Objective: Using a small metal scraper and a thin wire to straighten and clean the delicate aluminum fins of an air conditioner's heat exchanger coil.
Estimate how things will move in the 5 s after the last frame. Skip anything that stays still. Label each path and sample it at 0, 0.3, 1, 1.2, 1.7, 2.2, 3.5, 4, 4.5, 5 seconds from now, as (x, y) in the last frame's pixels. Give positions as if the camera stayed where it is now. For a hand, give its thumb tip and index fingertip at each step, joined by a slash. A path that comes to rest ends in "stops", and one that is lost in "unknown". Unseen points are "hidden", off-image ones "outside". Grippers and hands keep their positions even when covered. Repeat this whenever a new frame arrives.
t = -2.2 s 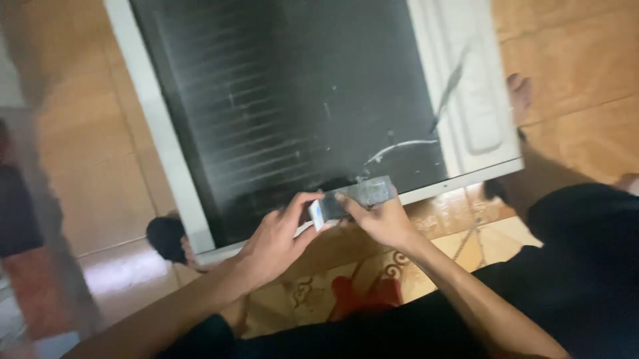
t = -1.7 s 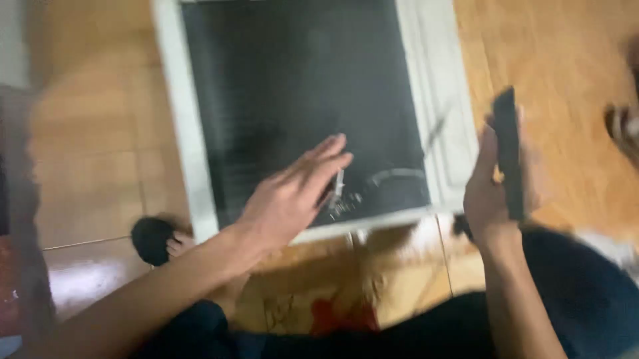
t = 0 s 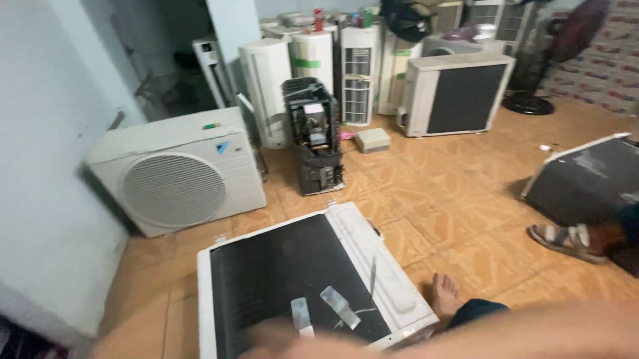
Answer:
metal tweezers: (373, 272) (373, 272) (373, 272) (373, 272) (373, 272) (373, 271) (305, 298) (294, 308) stops
left hand: outside outside outside outside (277, 353)/(284, 349) (258, 348)/(255, 331) (298, 318)/(298, 312) (276, 319)/(279, 315) (280, 316)/(281, 318) (281, 317)/(282, 317)

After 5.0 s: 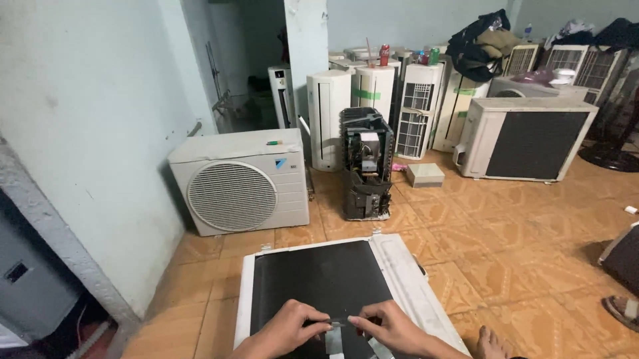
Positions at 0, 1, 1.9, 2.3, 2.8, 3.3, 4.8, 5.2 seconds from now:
metal tweezers: (338, 322) (336, 324) (332, 342) (341, 308) (338, 324) (333, 315) (337, 296) (324, 295)
left hand: (327, 328)/(327, 329) (317, 327)/(316, 319) (329, 344)/(327, 339) (352, 308)/(355, 301) (340, 314)/(346, 309) (333, 306)/(332, 294) (301, 290)/(303, 285) (301, 290)/(298, 276)
right hand: (353, 321)/(360, 337) (358, 326)/(363, 328) (362, 341)/(364, 336) (356, 328)/(350, 311) outside (358, 355)/(355, 342) (375, 319)/(367, 336) (373, 323)/(368, 329)

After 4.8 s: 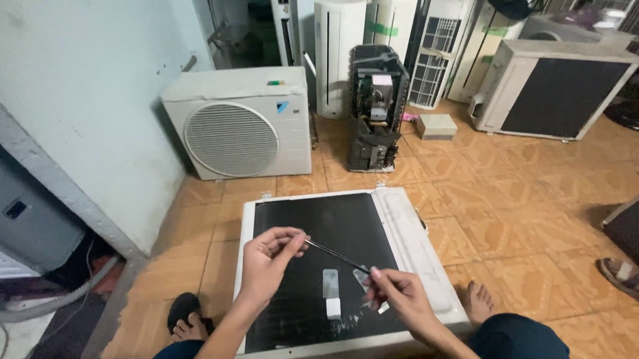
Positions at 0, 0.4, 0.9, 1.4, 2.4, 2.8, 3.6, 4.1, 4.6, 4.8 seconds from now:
metal tweezers: (339, 256) (333, 251) (328, 258) (336, 262) (330, 257) (332, 259) (332, 278) stops
left hand: (301, 240)/(304, 235) (301, 240)/(299, 226) (305, 243)/(306, 234) (306, 242)/(306, 233) (304, 242)/(304, 228) (303, 240)/(305, 230) (313, 251)/(314, 237) stops
right hand: (376, 273)/(365, 288) (373, 277)/(367, 280) (362, 285)/(354, 299) (366, 279)/(361, 301) (363, 287)/(359, 282) (365, 282)/(359, 293) (347, 313)/(343, 295) (349, 312)/(348, 305) (347, 312)/(345, 313) (346, 311)/(345, 316)

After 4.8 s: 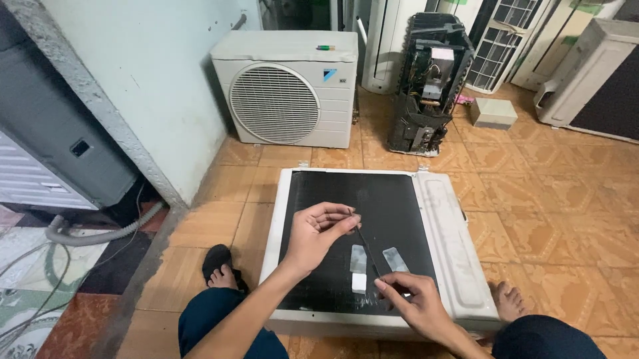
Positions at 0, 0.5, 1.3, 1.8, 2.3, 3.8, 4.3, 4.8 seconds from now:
metal tweezers: (366, 249) (384, 273) (380, 238) (377, 240) (371, 228) (377, 240) (375, 232) (375, 233)
left hand: (354, 224)/(354, 213) (366, 247)/(369, 234) (363, 226)/(363, 223) (360, 225)/(357, 222) (346, 213)/(344, 211) (260, 186)/(349, 174) (279, 199)/(351, 180) (289, 207)/(351, 183)
right hand: (378, 287)/(376, 292) (381, 279)/(372, 270) (384, 253)/(387, 245) (383, 250)/(385, 242) (387, 248)/(388, 241) (383, 269)/(378, 281) (385, 267)/(384, 283) (384, 270)/(384, 287)

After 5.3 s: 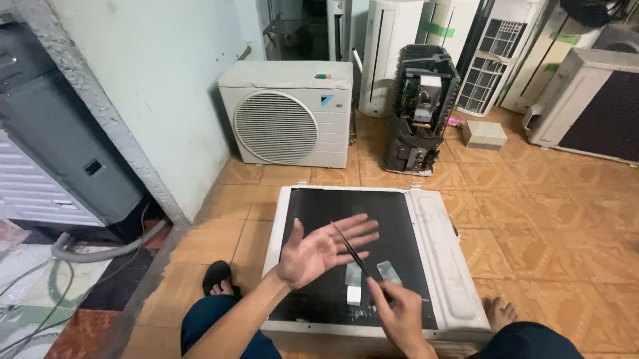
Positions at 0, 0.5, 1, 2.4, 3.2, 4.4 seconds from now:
metal tweezers: (353, 253) (367, 246) (375, 253) (347, 280) (342, 279) (352, 292)
left hand: (296, 221)/(364, 213) (294, 218)/(361, 212) (328, 233)/(363, 215) (242, 210)/(327, 191) (259, 215)/(342, 205) (268, 223)/(355, 217)
right hand: (374, 284)/(371, 291) (390, 277)/(393, 301) (390, 281)/(391, 292) (370, 312)/(370, 296) (368, 316)/(365, 297) (364, 315)/(360, 292)

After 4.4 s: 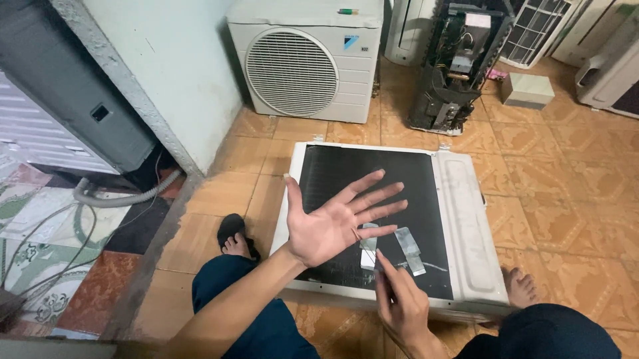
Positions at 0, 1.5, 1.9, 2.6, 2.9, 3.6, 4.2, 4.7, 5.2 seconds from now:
left hand: (283, 176)/(382, 175) (288, 180)/(388, 182) (288, 181)/(389, 184) (294, 180)/(391, 185) (295, 180)/(391, 185) (293, 180)/(391, 185) (302, 186)/(394, 191) (302, 187)/(395, 194) (300, 182)/(392, 190)
right hand: (380, 277)/(379, 254) (380, 274)/(376, 277) (380, 274)/(377, 277) (379, 274)/(379, 250) (374, 276)/(376, 249) (375, 274)/(375, 253) (377, 276)/(375, 259) (379, 275)/(365, 277) (372, 278)/(374, 256)

